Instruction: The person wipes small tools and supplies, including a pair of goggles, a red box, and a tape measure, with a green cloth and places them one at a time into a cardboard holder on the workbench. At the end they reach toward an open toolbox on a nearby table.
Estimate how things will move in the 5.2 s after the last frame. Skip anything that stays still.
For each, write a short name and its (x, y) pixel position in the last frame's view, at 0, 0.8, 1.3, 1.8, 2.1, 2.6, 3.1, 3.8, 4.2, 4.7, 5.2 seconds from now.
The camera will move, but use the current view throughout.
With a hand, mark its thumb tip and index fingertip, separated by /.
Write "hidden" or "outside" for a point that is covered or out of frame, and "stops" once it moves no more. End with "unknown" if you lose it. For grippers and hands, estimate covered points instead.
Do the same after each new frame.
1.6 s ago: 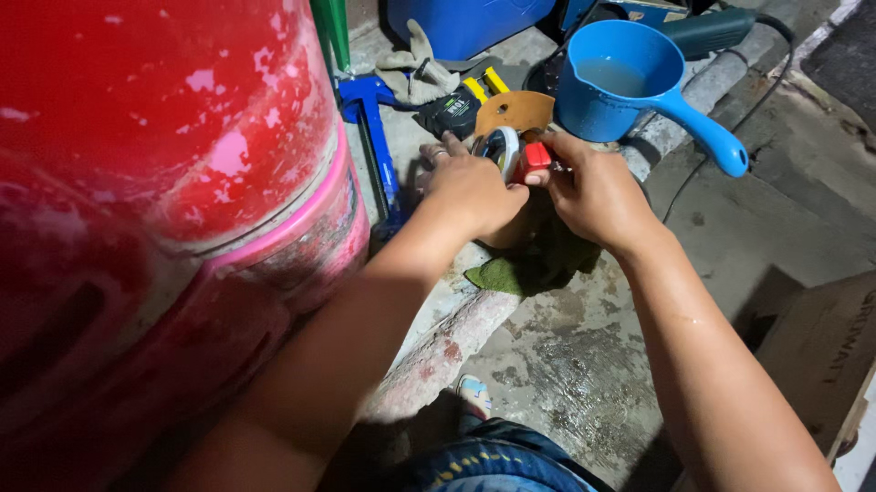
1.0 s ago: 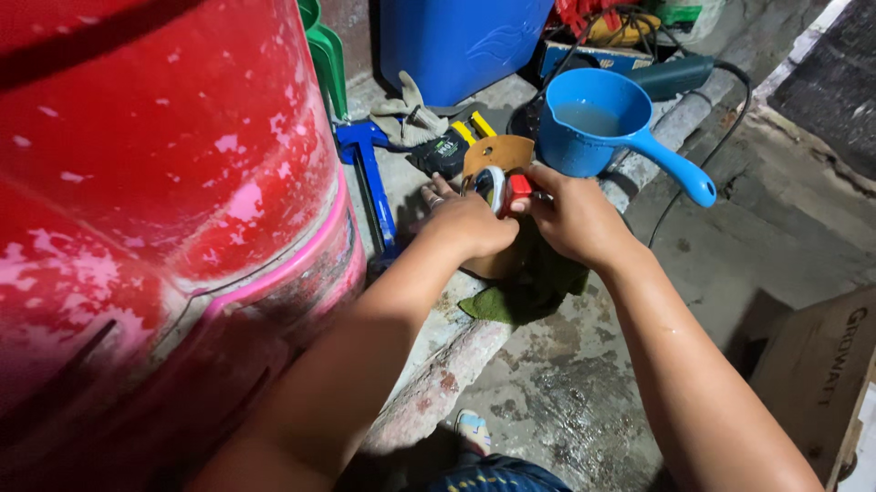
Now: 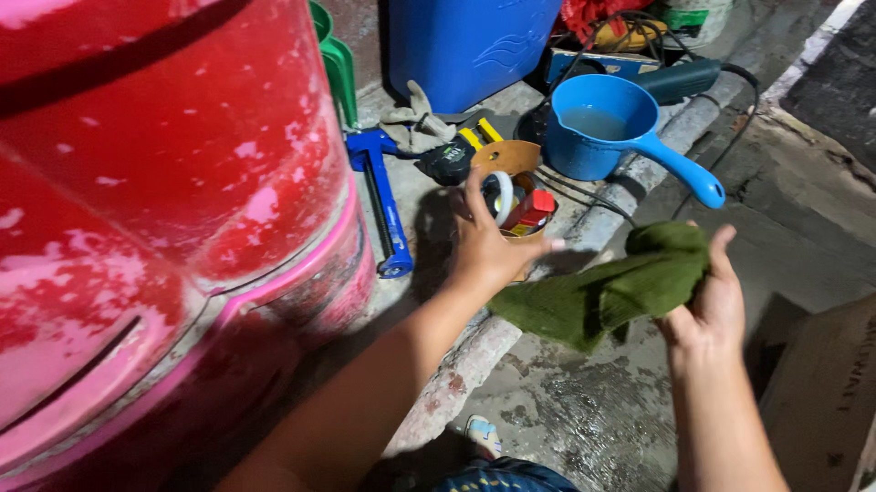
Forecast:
brown cardboard holder: (512, 213) (520, 219) (511, 203) (538, 191) (517, 192) (548, 239) (545, 235) (573, 295) (538, 285) (524, 272) (528, 299)
green cloth: (616, 284) (557, 304) (556, 252) (572, 264) (562, 229) (618, 272) (600, 263) (658, 282) (615, 269) (577, 302) (563, 313)
small red box: (535, 209) (512, 206) (508, 200) (518, 177) (497, 176) (526, 205) (530, 200) (557, 263) (524, 273) (507, 256) (518, 271)
left hand: (559, 241)/(470, 164) (526, 202)/(515, 161) (551, 237)/(459, 176) (564, 236)/(500, 163) (546, 220)/(484, 176) (561, 269)/(524, 191) (566, 268)/(538, 190) (583, 339)/(529, 208) (508, 337)/(514, 209) (558, 334)/(468, 204) (545, 342)/(497, 208)
right hand: (735, 224)/(690, 219) (537, 251)/(557, 209) (576, 210)/(575, 185) (586, 179)/(547, 178) (581, 174)/(552, 179) (599, 169)/(551, 165) (586, 247)/(598, 219) (673, 237)/(622, 222) (611, 219)/(565, 210) (596, 281)/(574, 243) (550, 272)/(542, 262)

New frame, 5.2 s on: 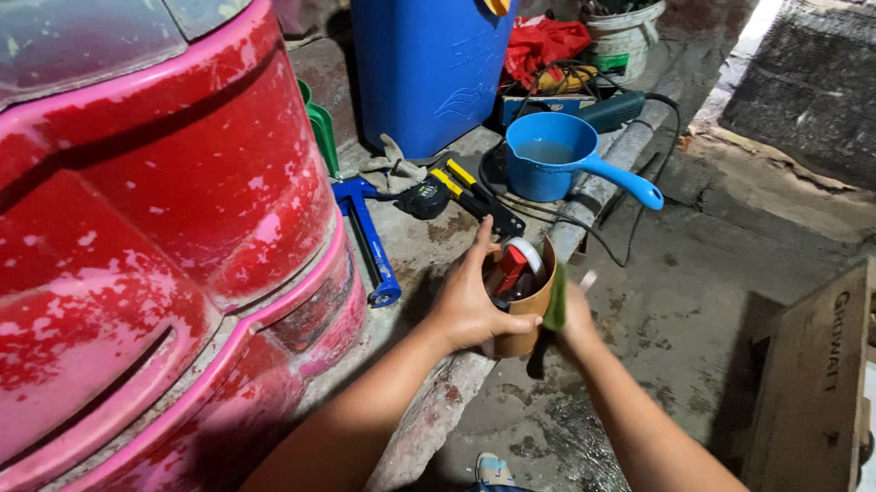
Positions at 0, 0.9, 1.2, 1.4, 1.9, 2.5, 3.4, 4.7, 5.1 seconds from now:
brown cardboard holder: (520, 297) (510, 220) (499, 202) (494, 191) (490, 190) (490, 190) (490, 190) (490, 190) (497, 195)
green cloth: (553, 307) (644, 240) (646, 193) (617, 166) (591, 103) (601, 149) (568, 167) (577, 131) (577, 131)
small red box: (508, 272) (495, 206) (484, 190) (482, 187) (483, 187) stops
left hand: (536, 326)/(482, 214) (533, 241)/(470, 156) (522, 220)/(462, 147) (517, 215)/(455, 147) (532, 225)/(450, 151) (613, 145)/(616, 104) (526, 136)/(536, 152) (554, 75)/(528, 53) (468, 131)/(459, 121)
right hand: (538, 273)/(531, 267) (731, 206)/(676, 190) (721, 153)/(671, 145) (685, 125)/(641, 120) (640, 56)/(600, 62) (582, 179)/(578, 168) (545, 175)/(541, 160) (562, 121)/(554, 104) (550, 226)/(543, 139)

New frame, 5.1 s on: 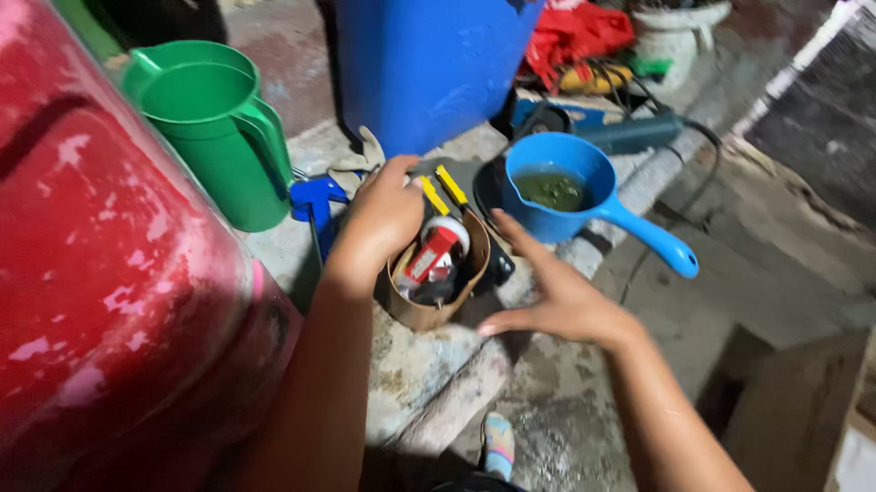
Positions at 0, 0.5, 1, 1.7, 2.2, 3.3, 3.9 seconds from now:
brown cardboard holder: (435, 273) (449, 289) (681, 413) outside outside outside outside
small red box: (431, 254) (445, 263) (662, 385) outside outside outside outside
left hand: (415, 179)/(411, 159) (410, 264)/(424, 236) (609, 370)/(628, 323) outside outside outside outside
right hand: (489, 334)/(501, 215) (434, 330)/(496, 228) outside/(768, 377) outside outside outside outside

